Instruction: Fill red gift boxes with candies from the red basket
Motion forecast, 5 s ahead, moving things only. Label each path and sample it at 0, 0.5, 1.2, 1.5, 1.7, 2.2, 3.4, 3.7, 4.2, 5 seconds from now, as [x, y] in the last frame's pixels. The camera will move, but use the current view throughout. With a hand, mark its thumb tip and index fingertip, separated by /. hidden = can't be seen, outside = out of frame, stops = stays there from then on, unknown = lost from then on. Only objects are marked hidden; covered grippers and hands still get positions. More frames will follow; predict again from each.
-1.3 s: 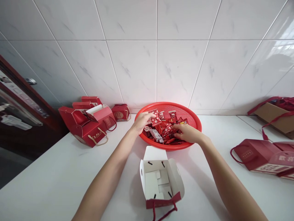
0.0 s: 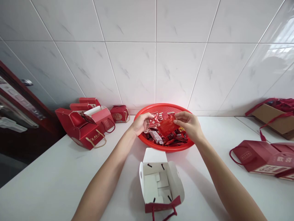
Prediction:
red polka-dot candy packet: [153, 121] [148, 113] [146, 112] [146, 112] [146, 112] [146, 112] [150, 112] [149, 111] [145, 111] [144, 110]
dark red candy packet with white label: hidden hidden hidden hidden hidden [160, 125] [160, 112] [159, 113] [154, 112] [153, 112]
large red and yellow snack packet: [168, 125] [180, 132] [178, 133] stops
left hand: [155, 117]/[155, 117] [148, 111]/[147, 111] [145, 109]/[144, 109] [145, 109]/[144, 110] [145, 109]/[144, 109] [146, 109]/[145, 110] [153, 111]/[151, 111] [151, 109]/[150, 110] [146, 107]/[145, 109] [145, 107]/[144, 108]
right hand: [173, 121]/[173, 118] [175, 136]/[174, 138] [153, 132]/[147, 129] [168, 123]/[165, 126] [169, 123]/[167, 127] [164, 129]/[156, 126] [159, 109]/[163, 111] [160, 107]/[161, 113] [156, 129]/[156, 126] [155, 123]/[157, 119]

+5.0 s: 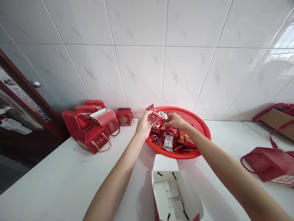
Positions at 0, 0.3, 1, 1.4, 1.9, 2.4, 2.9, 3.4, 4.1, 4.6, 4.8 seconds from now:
red polka-dot candy packet: [153, 114] [152, 113] [151, 114] [151, 113] [151, 113] [153, 114] [160, 118] [162, 118] [163, 118] [159, 117] [155, 114]
dark red candy packet with white label: [162, 115] [161, 115] [161, 114] [161, 115] [161, 115] [162, 117] [168, 125] [169, 126] [170, 128] [168, 126] [165, 119]
small black and red candy: hidden hidden hidden hidden hidden [176, 112] [174, 119] [173, 119] [172, 120] [169, 118] [165, 111]
left hand: [153, 110]/[152, 111] [151, 110]/[151, 111] [151, 111]/[151, 110] [151, 111]/[151, 110] [151, 111]/[151, 110] [153, 112]/[153, 112] [164, 117]/[163, 117] [167, 117]/[165, 117] [170, 120]/[167, 119] [166, 117]/[163, 117] [161, 113]/[159, 114]
right hand: [161, 127]/[163, 123] [162, 126]/[162, 122] [164, 131]/[159, 129] [160, 134]/[155, 135] [156, 131]/[157, 130] [175, 110]/[176, 113] [176, 118]/[174, 116] [175, 119]/[173, 116] [174, 120]/[170, 117] [174, 120]/[173, 118] [175, 118]/[173, 118]

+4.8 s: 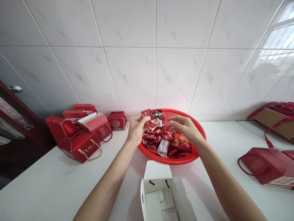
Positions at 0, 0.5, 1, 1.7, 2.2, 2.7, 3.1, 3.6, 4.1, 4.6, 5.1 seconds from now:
red polka-dot candy packet: [147, 117] [146, 117] [146, 117] [147, 118] [148, 117] [146, 115] [146, 116] [147, 117] [147, 117] [149, 118] [155, 120]
dark red candy packet with white label: [158, 122] [157, 122] [158, 122] [158, 123] [158, 122] [157, 121] [157, 122] [158, 123] [158, 123] [157, 128] [161, 137]
small black and red candy: [157, 114] [157, 114] [157, 114] [158, 114] [158, 114] [157, 113] [157, 114] [158, 115] [158, 114] [160, 119] [167, 126]
small orange-red candy: hidden hidden hidden hidden hidden hidden hidden hidden hidden [177, 114] [173, 123]
silver-white candy packet: [163, 147] [163, 147] [163, 147] [161, 133] [160, 129] [160, 129] [160, 129] [160, 129] [160, 129] [160, 129] hidden
left hand: [153, 117]/[151, 117] [152, 116]/[149, 116] [152, 116]/[150, 115] [152, 116]/[151, 116] [153, 116]/[151, 116] [152, 115]/[150, 116] [153, 116]/[150, 116] [153, 116]/[151, 115] [152, 116]/[151, 116] [154, 119]/[152, 119] [159, 124]/[161, 111]
right hand: [168, 121]/[167, 121] [169, 128]/[167, 129] [164, 146]/[161, 139] [164, 135]/[158, 130] [163, 151]/[158, 149] [160, 140]/[157, 144] [161, 157]/[157, 156] [162, 138]/[162, 139] [162, 134]/[161, 135] [178, 113]/[180, 112] [174, 122]/[178, 122]

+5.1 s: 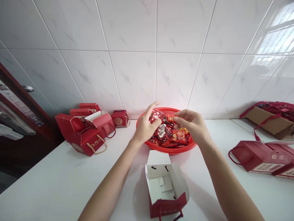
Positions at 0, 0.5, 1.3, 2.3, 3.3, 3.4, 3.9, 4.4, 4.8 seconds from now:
red polka-dot candy packet: [156, 117] [157, 121] [160, 123] [159, 123] [159, 118] [159, 118] [154, 121] [155, 122] [140, 114]
dark red candy packet with white label: [161, 131] [163, 138] [159, 144] [157, 146] [158, 142] [159, 141] [159, 141] [160, 140] [144, 130]
small orange-red candy: [171, 118] [171, 119] [176, 124] [176, 127] [173, 126] [173, 125] [173, 119] [169, 119] [150, 107]
left hand: [160, 120]/[161, 108] [169, 122]/[166, 128] [169, 129]/[165, 136] [168, 130]/[166, 136] [169, 123]/[169, 130] [169, 122]/[169, 129] [170, 126]/[169, 121] [172, 125]/[169, 128] [154, 111]/[149, 118]
right hand: [172, 117]/[175, 117] [173, 118]/[176, 117] [172, 132]/[169, 123] [171, 129]/[171, 128] [174, 129]/[172, 124] [175, 127]/[172, 122] [177, 118]/[178, 120] [173, 119]/[174, 122] [160, 141]/[161, 138]

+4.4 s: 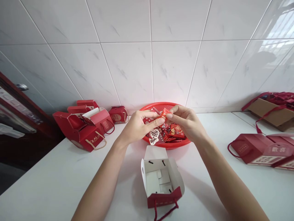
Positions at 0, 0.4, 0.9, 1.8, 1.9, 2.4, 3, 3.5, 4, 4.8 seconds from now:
open red gift box with white interior: [161, 180] [161, 180] [161, 180] [161, 180] [161, 180] [161, 180] [161, 180] [161, 183] [158, 187] [157, 188]
red polka-dot candy packet: [150, 118] [133, 109] [126, 108] [147, 118] [148, 118] [145, 118] [143, 131] [150, 156] [149, 168] [147, 188]
dark red candy packet with white label: [155, 136] [137, 126] [131, 125] [157, 137] [159, 138] [161, 141] [156, 167] [154, 198] stops
small orange-red candy: [164, 114] [142, 102] [135, 101] [162, 117] [163, 117] [159, 118] [159, 136] [162, 166] [162, 189] [163, 187]
dark red candy packet: hidden hidden [158, 129] [173, 130] [172, 132] [175, 140] [185, 157] [190, 171] [188, 172] [185, 172]
left hand: [167, 120]/[164, 123] [147, 106]/[144, 114] [141, 104]/[138, 113] [165, 123]/[163, 124] [166, 123]/[163, 124] [160, 121]/[156, 128] [162, 141]/[162, 134] [159, 168]/[155, 174] [153, 187]/[152, 190] [145, 191]/[149, 197]
right hand: [168, 114]/[170, 117] [158, 136]/[158, 133] [156, 135]/[158, 128] [167, 125]/[167, 119] [165, 131]/[163, 124] [163, 140]/[165, 136] [170, 168]/[177, 162] [174, 173]/[190, 167] [187, 171]/[193, 172] [183, 175]/[189, 173]

